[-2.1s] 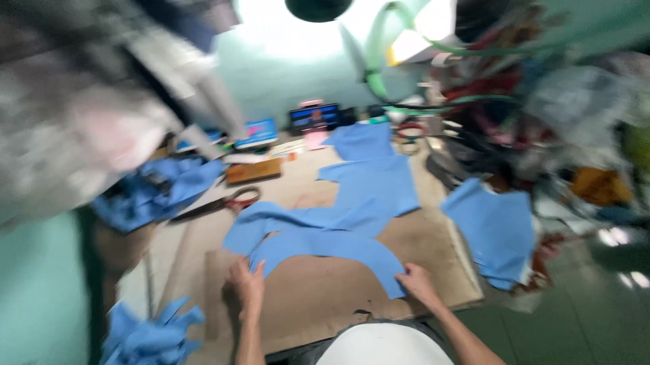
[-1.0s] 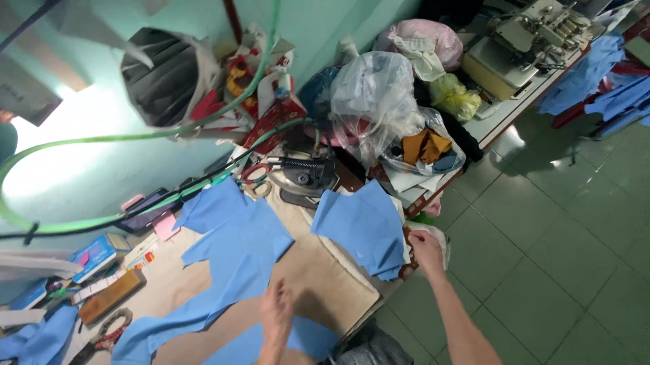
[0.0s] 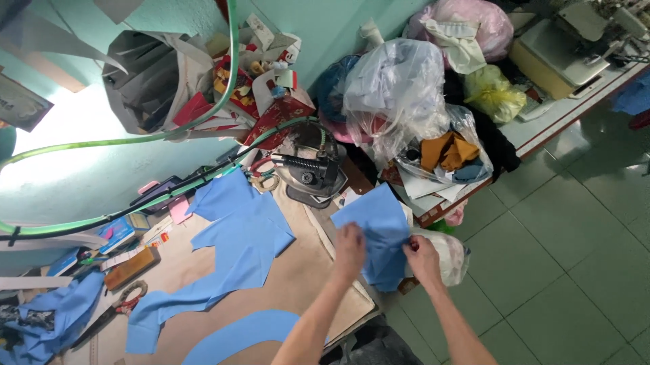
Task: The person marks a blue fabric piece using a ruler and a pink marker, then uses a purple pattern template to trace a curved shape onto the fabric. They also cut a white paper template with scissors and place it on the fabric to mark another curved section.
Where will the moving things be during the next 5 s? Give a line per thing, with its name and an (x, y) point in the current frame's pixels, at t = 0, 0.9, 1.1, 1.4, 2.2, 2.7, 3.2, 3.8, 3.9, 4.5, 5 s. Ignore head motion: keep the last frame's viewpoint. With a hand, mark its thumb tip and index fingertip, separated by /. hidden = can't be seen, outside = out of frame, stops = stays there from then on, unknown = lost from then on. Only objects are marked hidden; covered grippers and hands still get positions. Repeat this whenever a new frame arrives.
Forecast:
stack of folded blue fabric: (376, 233) (401, 256) (378, 249) (358, 241) (366, 239) (361, 236) stops
purple printed pattern template: hidden hidden hidden hidden (396, 216) (452, 224) (258, 360) (282, 335) (282, 335) (284, 330) (282, 330)
left hand: (362, 236)/(360, 232) (385, 278)/(383, 273) (348, 253)/(344, 249) (321, 237)/(320, 237) (319, 240)/(318, 231) (228, 328)/(232, 323) (266, 352)/(274, 347) (270, 345)/(269, 351) (283, 341)/(270, 332) (302, 340)/(288, 325) (312, 339)/(293, 324)
right hand: (404, 246)/(409, 245) (428, 235)/(421, 229) (412, 233)/(409, 226) (395, 232)/(399, 214) (393, 228)/(406, 223) (463, 226)/(471, 226) outside (319, 345)/(329, 359) (321, 346)/(326, 359) (327, 348)/(334, 355) (331, 346)/(336, 349)

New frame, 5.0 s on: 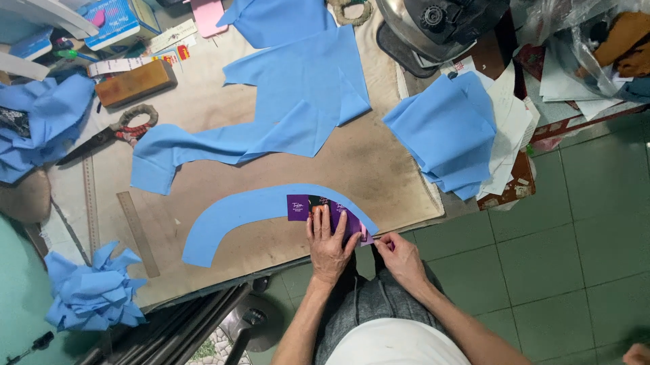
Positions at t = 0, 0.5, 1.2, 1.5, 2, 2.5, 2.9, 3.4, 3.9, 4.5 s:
purple printed pattern template: (329, 215) (330, 215) (327, 214) (326, 214) (326, 214) (325, 214) (324, 215) (320, 215) (319, 214) (315, 211)
pink tailor's chalk: hidden (390, 243) (391, 246) (391, 247) (394, 239) (392, 234) (389, 227) (382, 226) stops
right hand: (377, 243)/(380, 246) (378, 244)/(381, 245) (376, 245)/(380, 245) (376, 246)/(379, 245) (382, 239)/(383, 238) (387, 229)/(388, 229) (386, 228)/(386, 223) (381, 229)/(380, 223) stops

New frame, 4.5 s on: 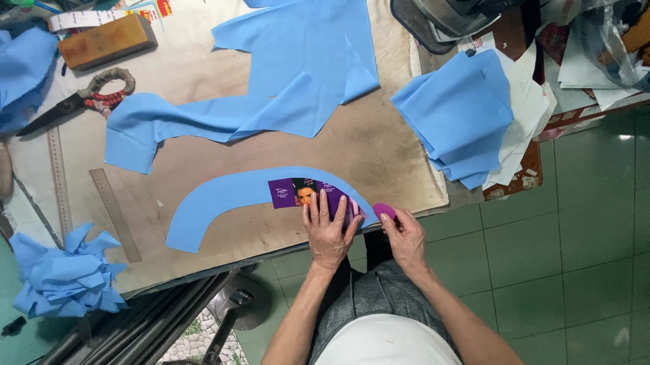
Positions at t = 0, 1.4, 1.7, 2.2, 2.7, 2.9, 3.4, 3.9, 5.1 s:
pink tailor's chalk: (384, 212) (375, 214) (377, 214) (376, 214) (373, 215) (373, 215) (366, 209) (353, 199) (353, 196)
right hand: (383, 215)/(382, 209) (374, 219)/(372, 212) (375, 219)/(373, 211) (374, 219)/(371, 211) (371, 220)/(369, 212) (371, 218)/(368, 211) (366, 216)/(364, 208) (354, 204)/(350, 196) (354, 201)/(350, 193)

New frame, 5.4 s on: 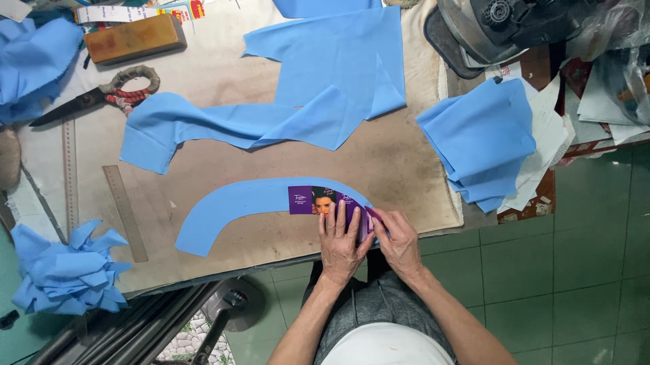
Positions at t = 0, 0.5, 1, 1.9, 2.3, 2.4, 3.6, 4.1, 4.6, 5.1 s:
pink tailor's chalk: (373, 214) (373, 213) (373, 213) (393, 188) (382, 193) (381, 194) (368, 196) (365, 196) stops
left hand: (373, 232)/(359, 209) (373, 232)/(359, 208) (373, 232)/(359, 208) (373, 234)/(356, 211) (367, 223)/(350, 204) (370, 224)/(352, 204) (366, 217)/(348, 198) stops
right hand: (373, 219)/(370, 210) (373, 218)/(371, 209) (373, 217)/(370, 209) (394, 194)/(394, 187) (381, 198)/(378, 192) (379, 200)/(376, 193) (368, 201)/(364, 195) (364, 201)/(361, 195) stops

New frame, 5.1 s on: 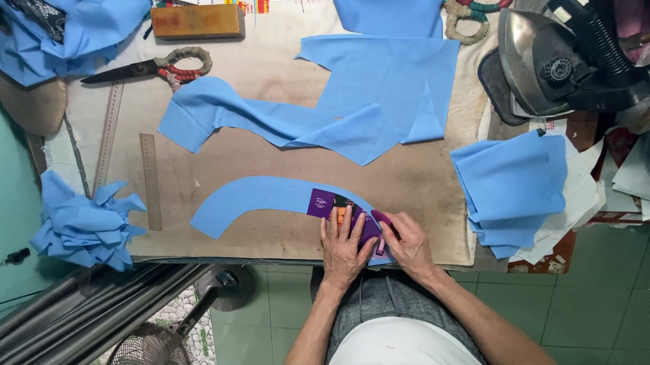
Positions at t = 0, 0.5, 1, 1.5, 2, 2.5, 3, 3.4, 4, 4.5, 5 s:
pink tailor's chalk: (381, 218) (377, 219) (376, 218) (371, 214) (359, 206) (372, 198) (363, 204) (362, 205) (360, 205) (350, 199) (367, 186)
left hand: (376, 237)/(365, 214) (376, 237)/(365, 214) (375, 237)/(364, 214) (374, 237)/(363, 214) (371, 236)/(361, 214) (376, 235)/(357, 213) (372, 235)/(359, 212) (371, 235)/(358, 212) (370, 235)/(358, 212) (374, 234)/(357, 214) (366, 236)/(349, 217)
right hand: (379, 223)/(378, 216) (375, 222)/(374, 215) (376, 224)/(374, 217) (371, 219)/(370, 214) (362, 211)/(359, 204) (373, 201)/(370, 194) (362, 210)/(360, 204) (363, 210)/(361, 204) (362, 210)/(358, 204) (353, 203)/(349, 197) (369, 190)/(365, 184)

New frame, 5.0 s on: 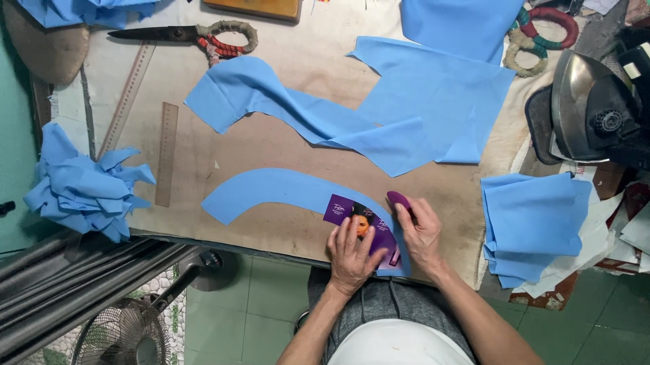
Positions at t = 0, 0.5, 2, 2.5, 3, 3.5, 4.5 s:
purple printed pattern template: (363, 224) (366, 224) (367, 221) (365, 221) (363, 221) (359, 221) (342, 215)
pink tailor's chalk: (398, 201) (388, 210) (375, 206) (367, 203) (357, 198) (346, 195) (363, 183)
left hand: (386, 249)/(373, 228) (373, 223)/(356, 204) (372, 222)/(356, 202) (370, 220)/(355, 201) (363, 221)/(354, 204) (362, 220)/(352, 206) (352, 212)/(325, 194)
right hand: (399, 205)/(395, 198) (386, 214)/(385, 208) (376, 211)/(373, 204) (372, 209)/(368, 202) (362, 204)/(356, 197) (349, 199)/(345, 194) (365, 185)/(361, 182)

